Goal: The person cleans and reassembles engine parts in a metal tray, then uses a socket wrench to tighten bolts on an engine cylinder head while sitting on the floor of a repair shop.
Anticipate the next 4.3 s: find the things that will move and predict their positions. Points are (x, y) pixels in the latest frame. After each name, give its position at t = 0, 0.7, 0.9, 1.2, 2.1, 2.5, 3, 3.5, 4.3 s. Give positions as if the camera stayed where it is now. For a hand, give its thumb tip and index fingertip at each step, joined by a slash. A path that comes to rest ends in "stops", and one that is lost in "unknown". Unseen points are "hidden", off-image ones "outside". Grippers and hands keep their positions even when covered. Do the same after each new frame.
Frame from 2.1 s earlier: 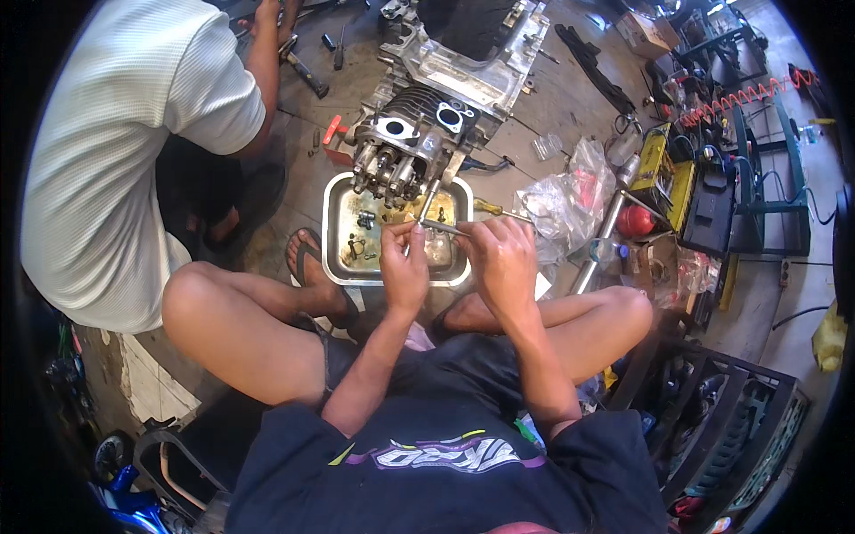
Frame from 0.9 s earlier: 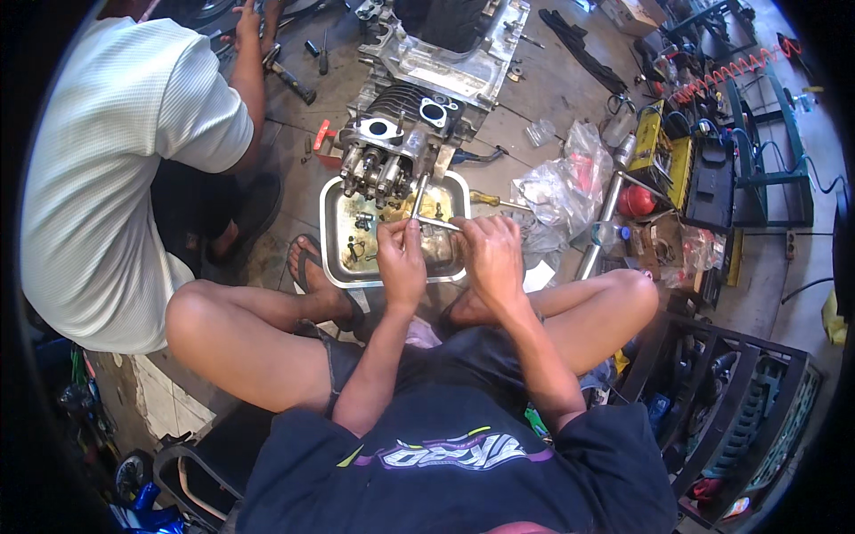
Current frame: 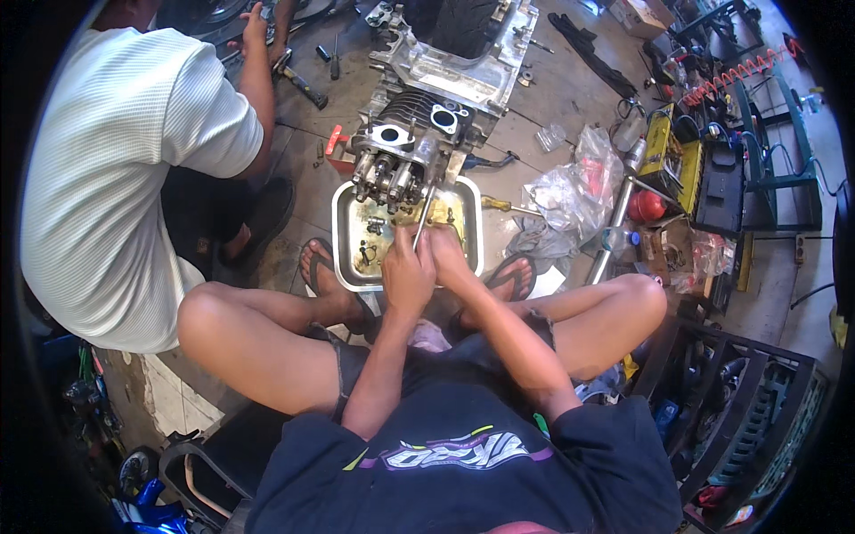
left hand: (424, 233)/(415, 229) (419, 223)/(421, 228) (414, 222)/(416, 228) (422, 223)/(420, 226) (415, 219)/(421, 224) (426, 222)/(415, 218) (417, 224)/(421, 227) (413, 219)/(417, 231) (422, 235)/(415, 235)
right hand: (418, 245)/(415, 237) (466, 235)/(462, 222) (455, 229)/(454, 220) (458, 234)/(465, 231) (459, 233)/(463, 221) (418, 233)/(413, 224) (460, 241)/(460, 229) (465, 225)/(460, 223) (441, 240)/(434, 234)

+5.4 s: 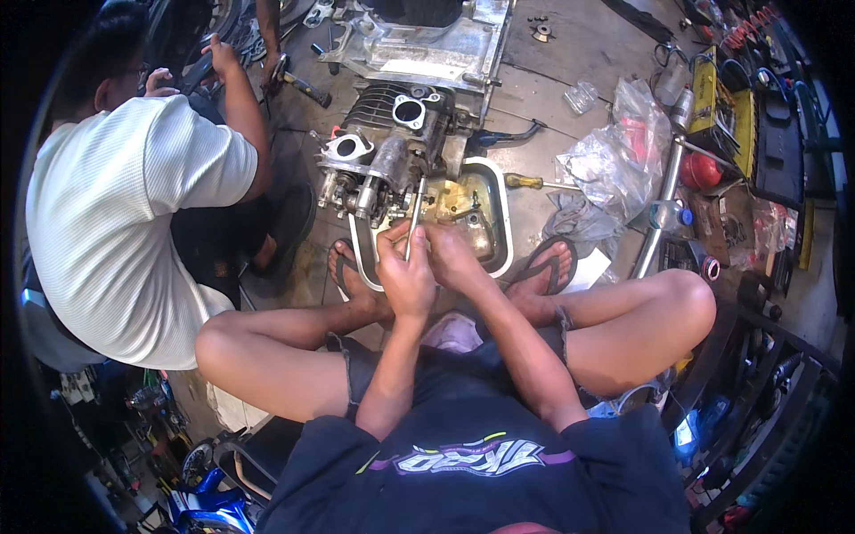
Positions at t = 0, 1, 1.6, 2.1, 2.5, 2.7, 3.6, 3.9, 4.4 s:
L-shaped metal socket wrench: (414, 224) (415, 227) (426, 224) (433, 237) (431, 232) (432, 233) (423, 229) (414, 224) (421, 228)
left hand: (416, 233)/(408, 230) (414, 232)/(404, 228) (411, 226)/(417, 230) (417, 236)/(425, 240) (418, 235)/(425, 237) (418, 234)/(424, 237) (407, 229)/(415, 235) (416, 229)/(410, 227) (410, 227)/(416, 231)
right hand: (421, 240)/(420, 236) (417, 236)/(417, 236) (455, 241)/(454, 227) (464, 244)/(458, 237) (464, 240)/(458, 231) (463, 241)/(458, 231) (452, 240)/(451, 230) (424, 231)/(421, 231) (445, 238)/(439, 225)

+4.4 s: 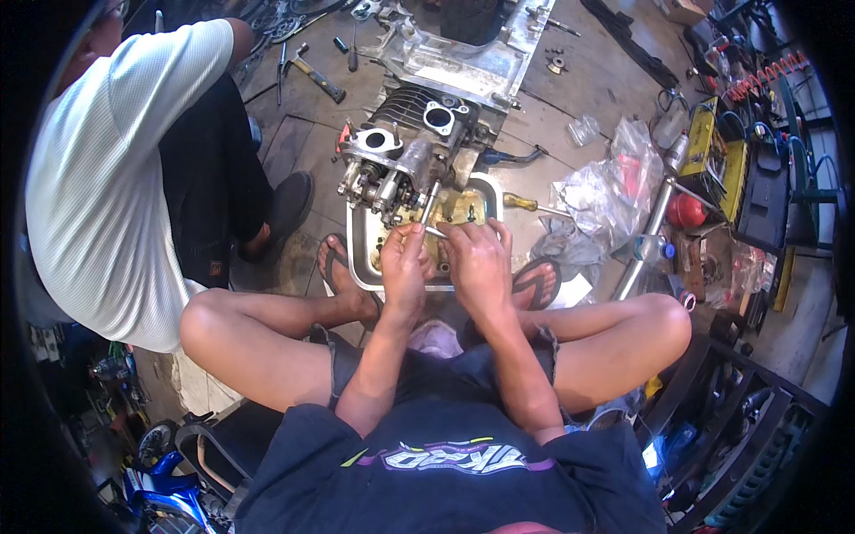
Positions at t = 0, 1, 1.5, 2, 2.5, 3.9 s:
right hand: (451, 241)/(446, 228) (448, 240)/(443, 227) (424, 231)/(418, 225) (448, 239)/(445, 228) (429, 234)/(424, 227) (444, 240)/(443, 229)

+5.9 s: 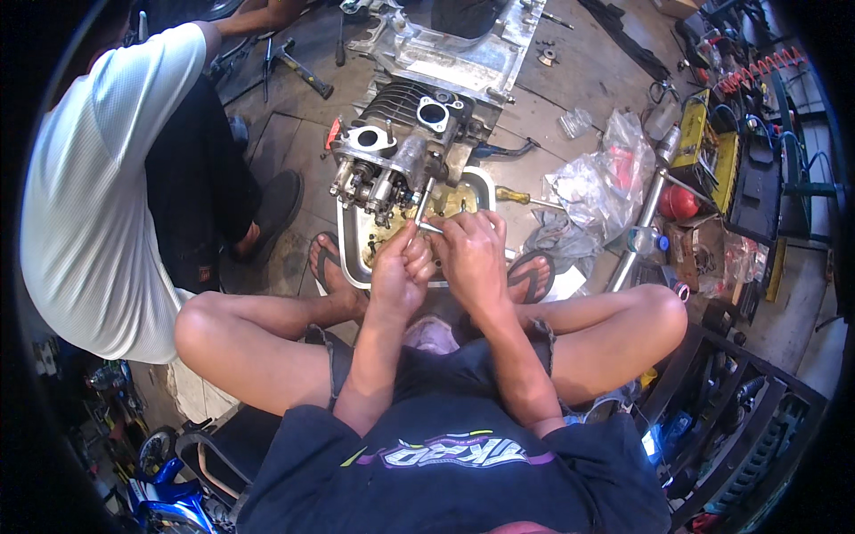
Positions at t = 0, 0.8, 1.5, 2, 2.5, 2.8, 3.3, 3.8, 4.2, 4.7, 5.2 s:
right hand: (439, 235)/(436, 223) (432, 240)/(433, 228) (422, 229)/(421, 217) (436, 235)/(437, 224) (421, 234)/(417, 225) (436, 237)/(435, 225) (426, 230)/(421, 220) (436, 236)/(437, 226) (436, 237)/(435, 223) (428, 229)/(424, 222) (431, 233)/(433, 224)

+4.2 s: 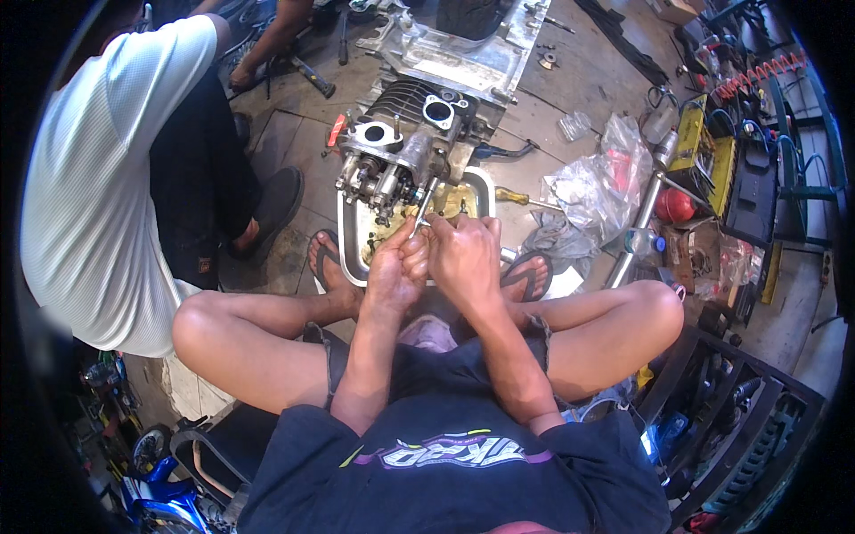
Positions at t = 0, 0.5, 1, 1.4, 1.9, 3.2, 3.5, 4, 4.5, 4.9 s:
L-shaped metal socket wrench: (421, 220) (421, 212) (421, 218) (420, 216) (417, 216) (425, 218) (426, 217) (429, 216) (442, 226) (433, 231)
left hand: (406, 219)/(415, 227) (419, 220)/(418, 217) (411, 220)/(422, 230) (407, 216)/(416, 227) (415, 220)/(409, 222) (411, 215)/(411, 230) (418, 214)/(415, 228) (420, 211)/(417, 228) (426, 217)/(426, 226) (422, 225)/(422, 233)
right hand: (438, 234)/(437, 220) (431, 226)/(426, 219) (434, 230)/(435, 221) (436, 229)/(437, 216) (427, 225)/(426, 217) (459, 227)/(468, 230) (466, 221)/(474, 217) (466, 240)/(473, 226) (457, 243)/(480, 243) (445, 243)/(446, 228)

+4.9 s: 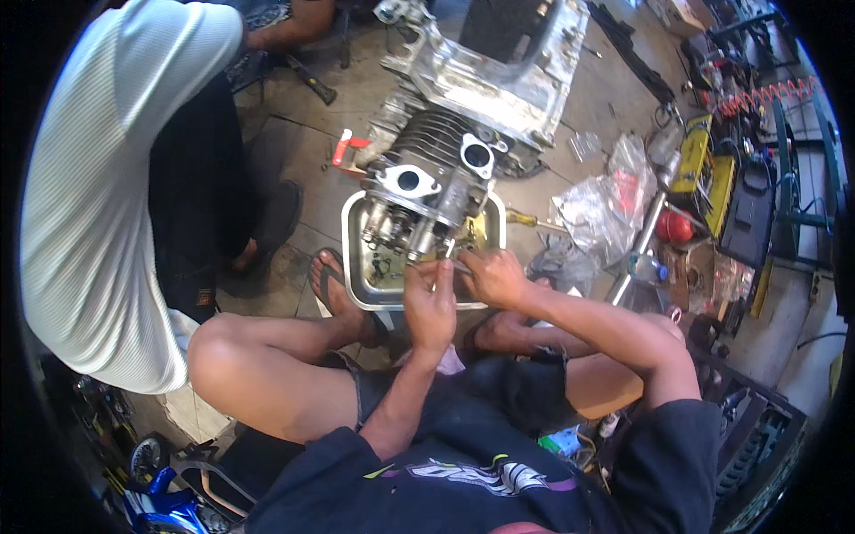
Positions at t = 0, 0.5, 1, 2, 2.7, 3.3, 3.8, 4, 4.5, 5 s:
L-shaped metal socket wrench: (452, 263) (449, 255) (453, 261) (456, 260) (453, 259) (437, 253) (452, 262) (453, 253) stops
left hand: (444, 260)/(442, 267) (445, 258)/(443, 264) (431, 259)/(434, 269) (433, 261)/(435, 259) (436, 266)/(436, 261) (427, 251)/(437, 241) (435, 257)/(438, 250) (434, 253)/(437, 243) (442, 244)/(443, 253) (447, 251)/(444, 250)
right hand: (463, 273)/(463, 258) (455, 266)/(463, 257) (489, 289)/(493, 273) (493, 287)/(507, 279) (474, 278)/(485, 275) (436, 261)/(436, 254) (478, 288)/(480, 269) (486, 283)/(487, 263) (484, 278)/(488, 270) (474, 277)/(492, 274)

